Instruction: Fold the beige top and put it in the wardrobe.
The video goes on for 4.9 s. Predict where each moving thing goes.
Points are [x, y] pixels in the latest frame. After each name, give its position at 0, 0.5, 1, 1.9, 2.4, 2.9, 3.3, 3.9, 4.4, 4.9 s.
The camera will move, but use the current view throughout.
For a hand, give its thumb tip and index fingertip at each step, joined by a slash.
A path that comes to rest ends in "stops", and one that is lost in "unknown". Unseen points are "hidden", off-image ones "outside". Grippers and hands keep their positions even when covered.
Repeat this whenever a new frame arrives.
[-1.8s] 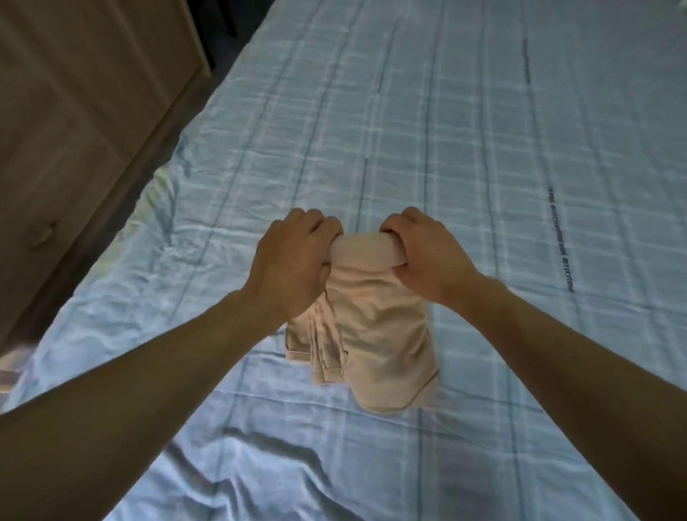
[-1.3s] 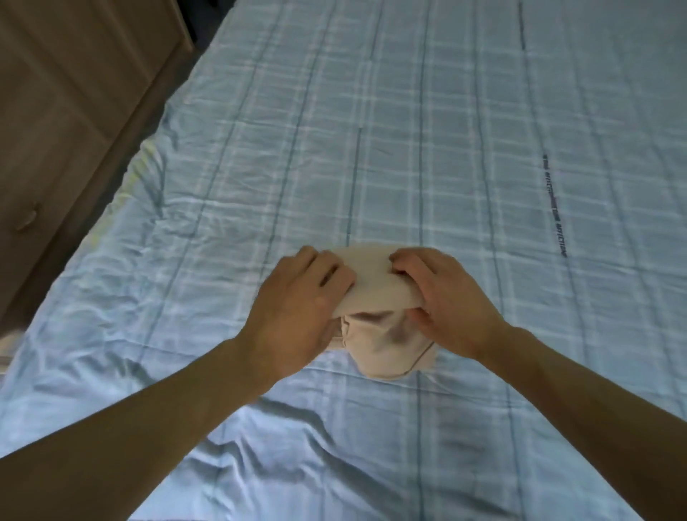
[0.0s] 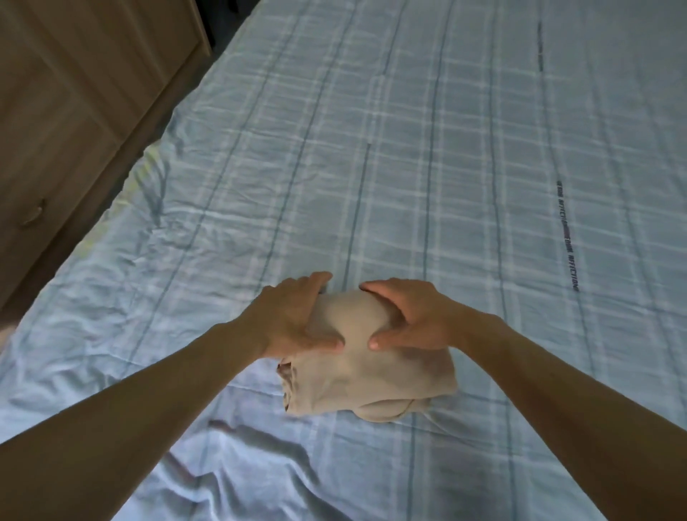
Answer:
left hand: [344, 348]/[332, 273] [341, 336]/[338, 293] unknown
right hand: [368, 343]/[359, 284] [358, 342]/[363, 297] outside unknown

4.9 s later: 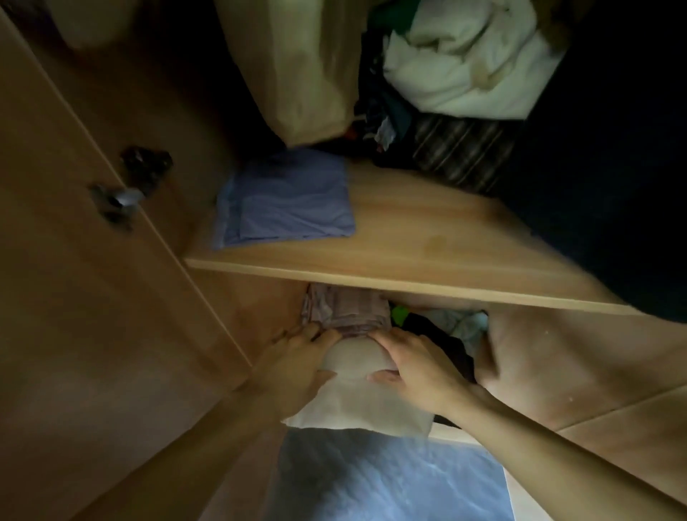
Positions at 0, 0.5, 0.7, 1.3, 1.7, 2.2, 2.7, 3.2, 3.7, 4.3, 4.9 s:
left hand: [338, 368]/[340, 332] [349, 371]/[352, 352] [352, 377]/[353, 361] [351, 373]/[350, 361] [353, 377]/[352, 359] [353, 382]/[346, 363] [353, 378]/[344, 355] [371, 403]/[350, 366] outside/[417, 476] unknown
right hand: [364, 373]/[365, 335] [361, 374]/[360, 353] [361, 377]/[359, 360] [354, 373]/[357, 356] [356, 379]/[358, 360] [356, 380]/[362, 362] [370, 374]/[377, 353] [403, 397]/[412, 359] outside unknown

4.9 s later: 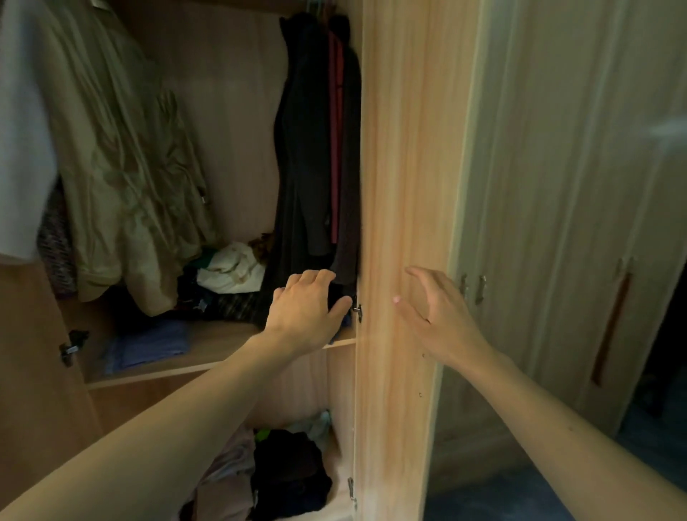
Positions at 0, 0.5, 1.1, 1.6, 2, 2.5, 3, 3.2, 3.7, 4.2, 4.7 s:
light wooden wardrobe door: [408, 231] [417, 222] [381, 234] [324, 224] [303, 217] [302, 217] [306, 221] [308, 223] [312, 216] stops
left hand: [349, 294]/[333, 269] [381, 284]/[364, 261] [363, 300]/[349, 276] [280, 304]/[281, 279] [239, 301]/[239, 269] [228, 284]/[225, 257] [227, 284]/[220, 250] [228, 285]/[227, 250] [218, 286]/[214, 253] [135, 300]/[126, 264] outside
right hand: [396, 294]/[406, 264] [427, 272]/[462, 220] [378, 276]/[395, 221] [283, 271]/[286, 222] [245, 270]/[239, 216] [240, 260]/[231, 213] [242, 260]/[238, 220] [246, 257]/[242, 223] [252, 258]/[245, 223] [182, 275]/[184, 239] [4, 289]/[18, 241]

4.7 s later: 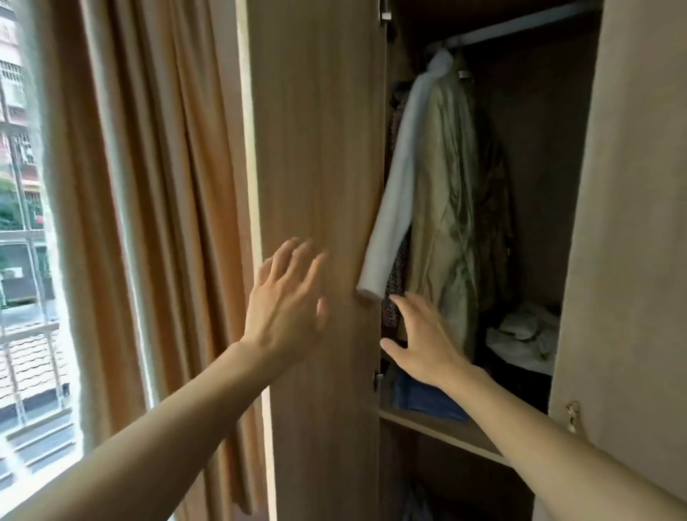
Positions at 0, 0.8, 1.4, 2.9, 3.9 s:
light wooden wardrobe door: [317, 258] [333, 270] [430, 273] [459, 261] [449, 261]
left hand: [322, 302]/[323, 254] [316, 289]/[318, 251] [478, 305]/[481, 266] [516, 305]/[543, 261] [527, 319]/[536, 263]
right hand: [380, 334]/[394, 290] [368, 352]/[397, 296] [515, 390]/[507, 320] [553, 329]/[584, 269] [555, 320]/[591, 266]

